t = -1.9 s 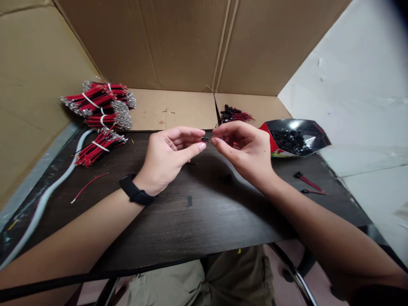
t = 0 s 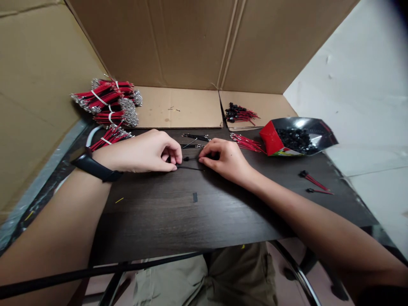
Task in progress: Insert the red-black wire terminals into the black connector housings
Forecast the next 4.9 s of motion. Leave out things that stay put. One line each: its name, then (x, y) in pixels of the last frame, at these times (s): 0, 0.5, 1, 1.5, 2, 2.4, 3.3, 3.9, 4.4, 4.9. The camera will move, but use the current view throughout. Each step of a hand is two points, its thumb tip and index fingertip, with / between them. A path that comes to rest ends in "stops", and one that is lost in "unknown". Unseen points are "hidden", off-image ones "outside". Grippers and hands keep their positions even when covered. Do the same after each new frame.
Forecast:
black wire with black connector housing: (193, 159) (192, 160) (195, 158) (191, 160) (200, 164) stops
short wire with metal terminals: hidden hidden hidden hidden hidden hidden (219, 135) (216, 133) (219, 129) (225, 127)
small black connector housing: hidden hidden hidden hidden hidden (230, 173) (212, 141) (209, 139) (206, 137) (209, 132)
left hand: (172, 167)/(179, 167) (178, 161)/(184, 161) (184, 157)/(189, 160) (183, 160)/(186, 159) (182, 144)/(182, 145) (182, 145)/(183, 147) (214, 144)/(210, 141) (211, 146)/(210, 141) (214, 144)/(211, 136) (209, 133)/(209, 132)
right hand: (204, 158)/(199, 160) (203, 159)/(198, 161) (206, 157)/(201, 160) (203, 156)/(199, 157) (207, 145)/(202, 144) (237, 175)/(227, 172) (212, 146)/(208, 136) (212, 136)/(211, 140) (215, 131)/(216, 138) (218, 127)/(224, 136)

